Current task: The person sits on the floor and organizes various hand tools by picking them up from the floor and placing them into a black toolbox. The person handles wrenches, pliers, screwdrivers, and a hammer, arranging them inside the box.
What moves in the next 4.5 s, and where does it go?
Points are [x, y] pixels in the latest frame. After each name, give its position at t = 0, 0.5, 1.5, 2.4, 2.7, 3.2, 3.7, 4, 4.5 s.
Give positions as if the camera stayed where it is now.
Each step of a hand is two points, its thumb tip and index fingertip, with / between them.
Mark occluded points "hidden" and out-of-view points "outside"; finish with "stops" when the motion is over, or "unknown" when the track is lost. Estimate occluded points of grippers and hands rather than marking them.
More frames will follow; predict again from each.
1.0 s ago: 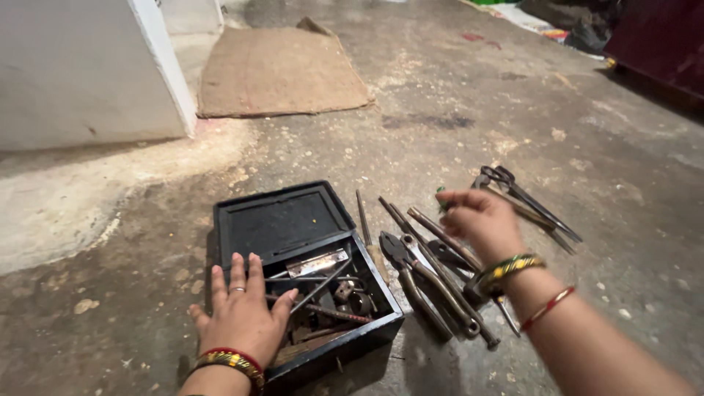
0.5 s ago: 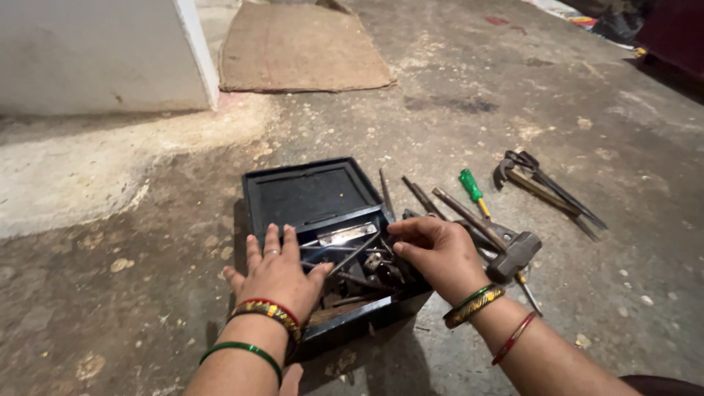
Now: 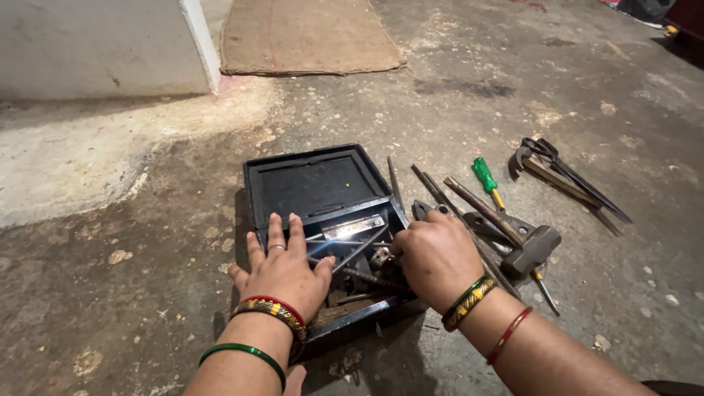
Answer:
flat dark metal plate with holes: [510, 228] [510, 228] [510, 228] [510, 228] [510, 228] [515, 215] [519, 206] [524, 205] [525, 201]
right hand: [406, 255]/[397, 255] [410, 265]/[407, 253] [412, 253]/[411, 249] [510, 219]/[508, 199] [510, 214]/[505, 192] [515, 226]/[509, 208] [512, 227]/[515, 210] [515, 224]/[525, 208] [518, 217]/[531, 201]

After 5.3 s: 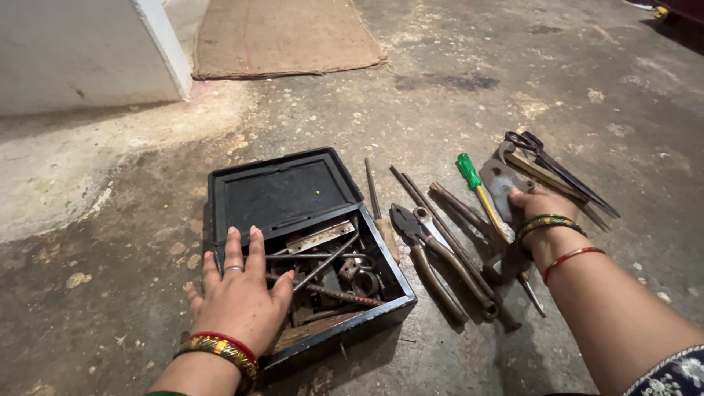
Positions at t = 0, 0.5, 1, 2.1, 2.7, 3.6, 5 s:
flat dark metal plate with holes: [504, 189] [365, 224] [323, 306] [314, 301] [316, 300] [315, 306] [318, 299]
left hand: [289, 275]/[253, 231] [272, 244]/[272, 218] [276, 246]/[266, 229] [290, 248]/[249, 229] [299, 256]/[251, 229] [306, 282]/[255, 229] [299, 270]/[256, 232]
right hand: [512, 189]/[524, 184] [390, 215]/[372, 190] [349, 284]/[331, 263] [333, 317]/[346, 293] [334, 319]/[347, 276] [333, 311]/[342, 286] [330, 318]/[348, 289]

